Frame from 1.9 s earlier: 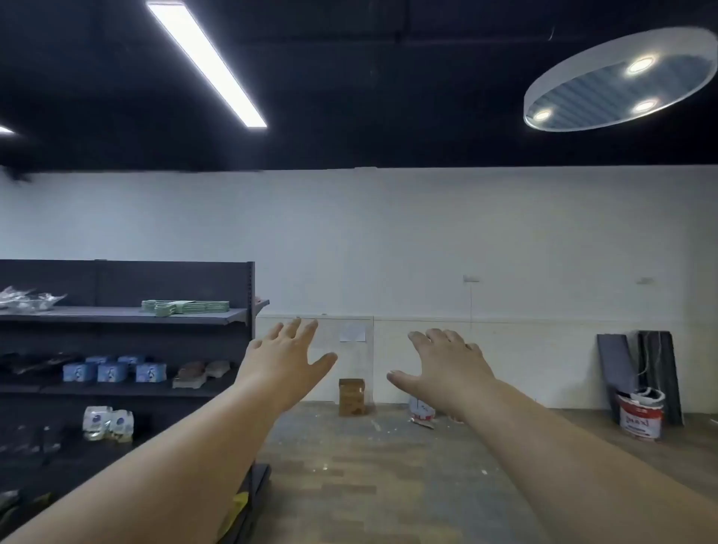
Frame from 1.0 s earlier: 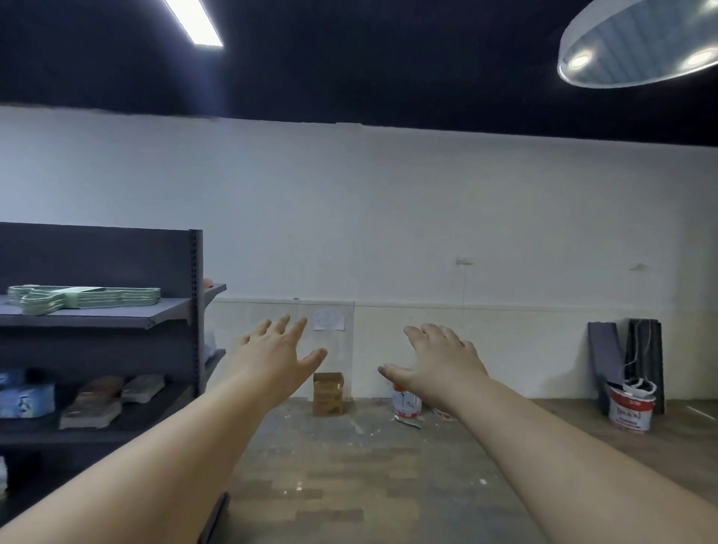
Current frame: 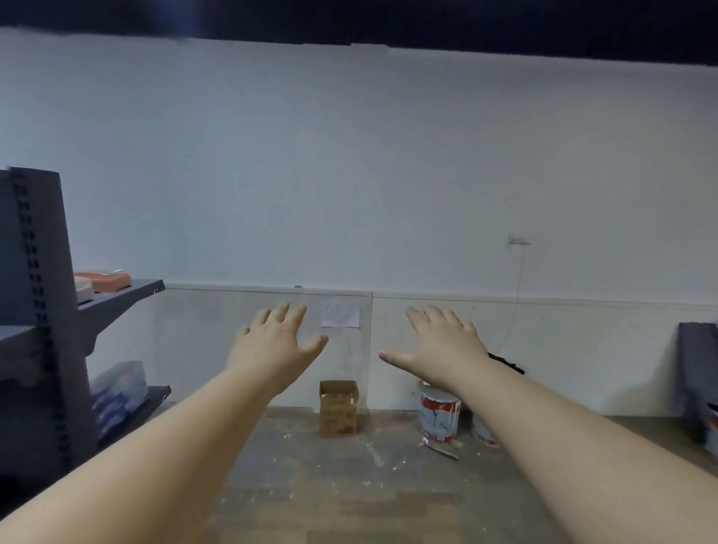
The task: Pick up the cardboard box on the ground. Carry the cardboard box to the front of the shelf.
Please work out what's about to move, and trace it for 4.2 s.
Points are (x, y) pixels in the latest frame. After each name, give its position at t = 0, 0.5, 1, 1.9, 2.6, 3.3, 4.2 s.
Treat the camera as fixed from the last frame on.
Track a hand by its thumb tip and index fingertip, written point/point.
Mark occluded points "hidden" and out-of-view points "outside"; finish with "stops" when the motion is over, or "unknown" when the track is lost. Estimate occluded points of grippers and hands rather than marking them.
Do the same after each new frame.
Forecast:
left hand: (324, 329)/(303, 298) (330, 297)/(314, 277) (351, 277)/(338, 266) (333, 285)/(326, 282) (341, 313)/(333, 315) (331, 362)/(324, 366) (321, 392)/(321, 394)
right hand: (379, 348)/(409, 306) (361, 310)/(384, 285) (367, 284)/(378, 271) (345, 291)/(354, 287) (354, 320)/(359, 322) (344, 369)/(350, 372) (355, 392)/(356, 394)

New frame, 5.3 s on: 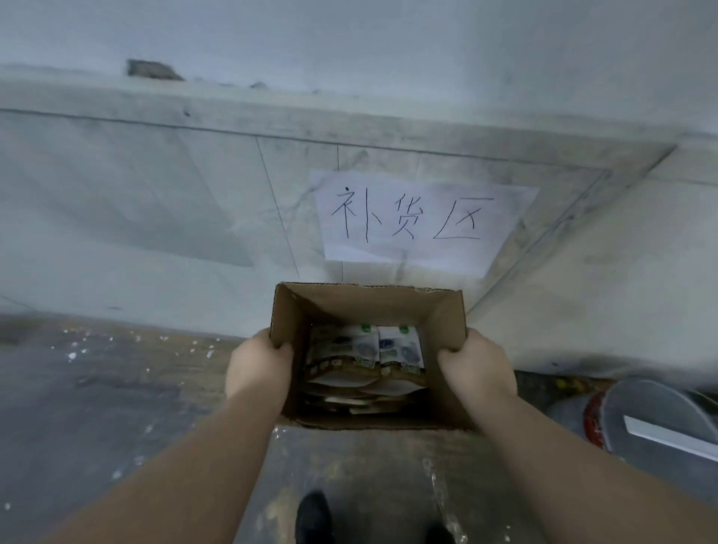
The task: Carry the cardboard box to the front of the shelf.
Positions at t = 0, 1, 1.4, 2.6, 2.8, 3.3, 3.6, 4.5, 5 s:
open brown cardboard box: (370, 356) (296, 466) outside hidden hidden hidden hidden hidden hidden
white and gold laundry detergent bag: (343, 353) outside outside hidden hidden hidden hidden hidden hidden
white and gold laundry detergent bag: (401, 356) (378, 495) outside hidden hidden hidden hidden hidden hidden
left hand: (281, 347)/(284, 350) outside unknown
right hand: (447, 347)/(448, 347) (471, 423)/(478, 437) outside unknown

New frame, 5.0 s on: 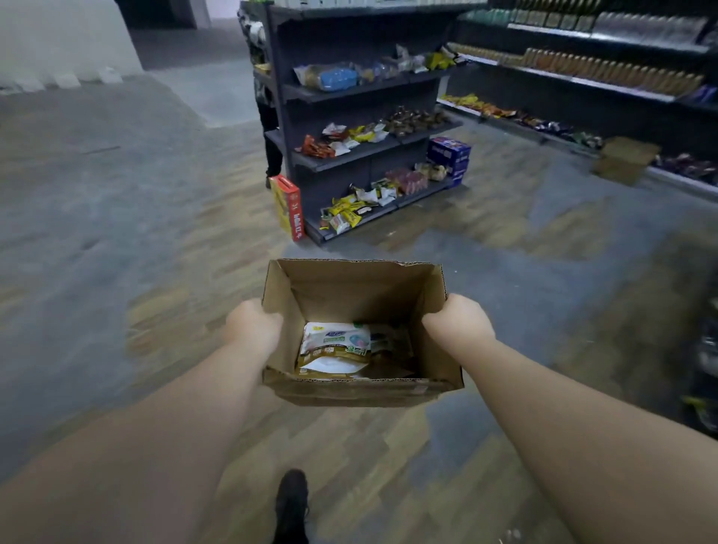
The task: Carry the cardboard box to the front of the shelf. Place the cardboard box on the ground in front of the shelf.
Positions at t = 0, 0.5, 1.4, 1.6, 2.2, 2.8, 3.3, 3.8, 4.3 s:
open brown cardboard box: (357, 331) (457, 258) (624, 251) (660, 270) (687, 334) (648, 396) (605, 418) (608, 447) (585, 464)
white and gold laundry detergent bag: (335, 347) (426, 240) (614, 218) (649, 226) (693, 257) (688, 340) (661, 382) (655, 415) (625, 440)
white and gold laundry detergent bag: (389, 349) (464, 260) (638, 245) (667, 256) (681, 298) (666, 380) (632, 411) (630, 441) (604, 465)
left hand: (272, 318)/(272, 322) (401, 214)/(400, 219) (594, 196)/(591, 201) (635, 211)/(632, 216) (710, 268)/(705, 274) (688, 335)/(679, 336) (656, 373)/(649, 373) (657, 406)/(654, 406) (633, 434)/(627, 433)
right hand: (434, 319)/(433, 322) (511, 259)/(512, 263) (688, 256)/(686, 261) (717, 276)/(714, 274) (707, 321)/(704, 321) (680, 409)/(678, 412) (640, 438)/(627, 438) (635, 467)/(619, 470) (608, 487)/(595, 487)

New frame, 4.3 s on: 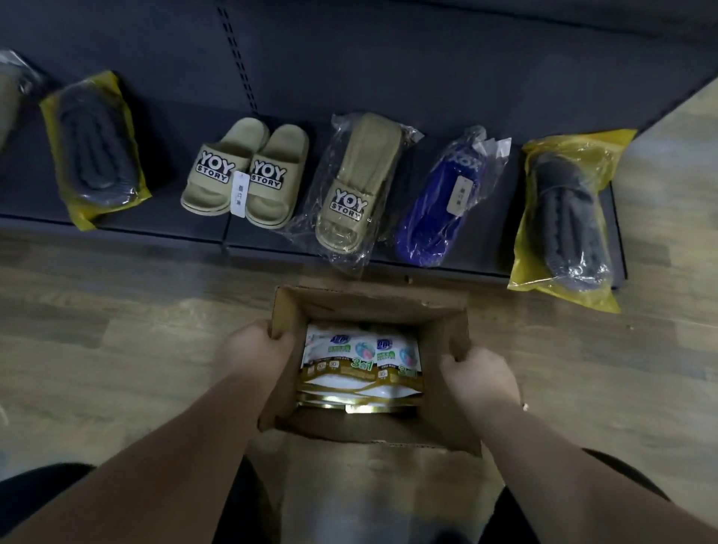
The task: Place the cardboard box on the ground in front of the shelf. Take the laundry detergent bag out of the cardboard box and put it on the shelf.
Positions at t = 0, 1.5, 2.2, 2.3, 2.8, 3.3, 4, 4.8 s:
white and gold laundry detergent bag: (340, 354) (348, 370) (350, 352) (351, 354) (358, 350) (359, 357) (428, 137) outside
left hand: (285, 329)/(285, 337) (315, 307)/(301, 294) (326, 341)/(319, 336) (326, 339)/(321, 335) (332, 340)/(325, 336) (340, 335)/(323, 332) (336, 132)/(381, 74) outside
right hand: (447, 350)/(456, 367) (453, 312)/(469, 293) (373, 343)/(380, 342) (370, 348)/(379, 345) (370, 336)/(375, 345) (386, 355)/(391, 350) (456, 159)/(455, 124) outside

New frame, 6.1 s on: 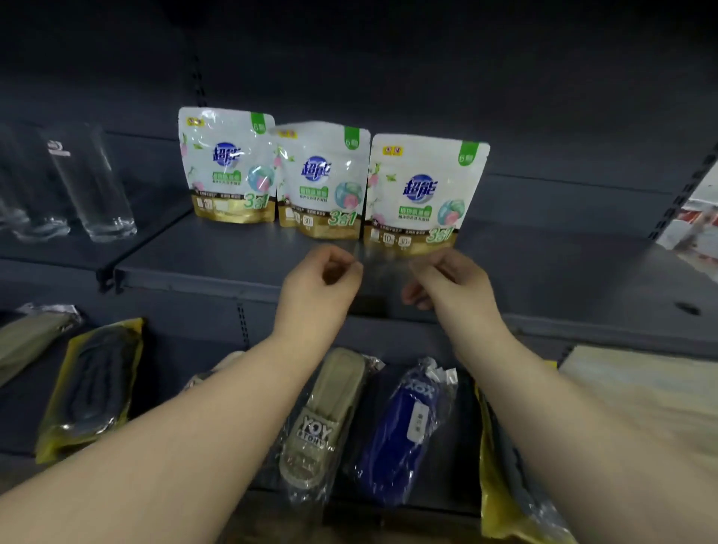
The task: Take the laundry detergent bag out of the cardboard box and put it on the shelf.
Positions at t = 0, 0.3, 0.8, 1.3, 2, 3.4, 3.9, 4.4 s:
white and gold laundry detergent bag: outside outside outside outside outside (562, 190) (546, 215) (535, 210)
left hand: (355, 266)/(355, 268) (315, 423)/(322, 426) outside outside outside (515, 232)/(500, 213) (507, 249)/(489, 238) (493, 246)/(481, 234)
right hand: (414, 264)/(416, 275) (362, 430)/(350, 441) outside outside outside (560, 234)/(557, 207) (548, 250)/(555, 233) (538, 249)/(545, 230)

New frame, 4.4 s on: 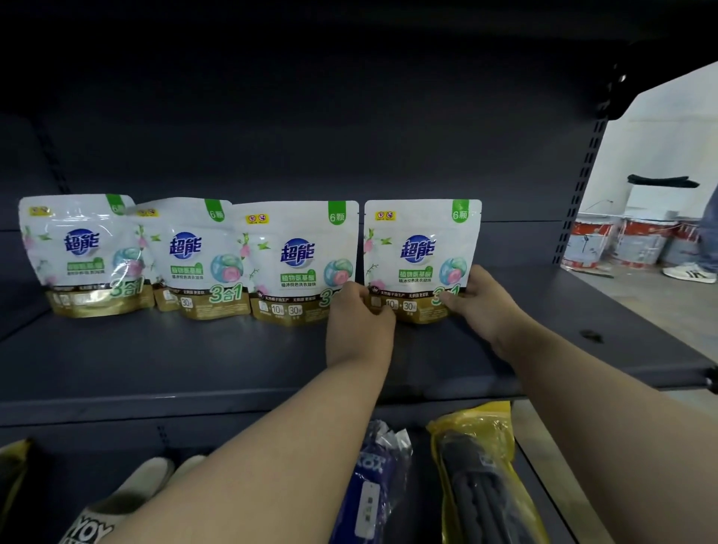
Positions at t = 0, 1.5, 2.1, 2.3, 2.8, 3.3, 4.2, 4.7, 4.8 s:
white and gold laundry detergent bag: outside outside outside outside outside outside (300, 465) (577, 238) (568, 277)
left hand: (385, 303)/(373, 291) outside outside outside outside outside (262, 429)/(260, 407) (485, 275)/(469, 261) (468, 318)/(459, 306)
right hand: (438, 296)/(444, 274) outside outside outside outside outside (362, 464)/(363, 411) (583, 285)/(587, 255) (585, 311)/(585, 281)

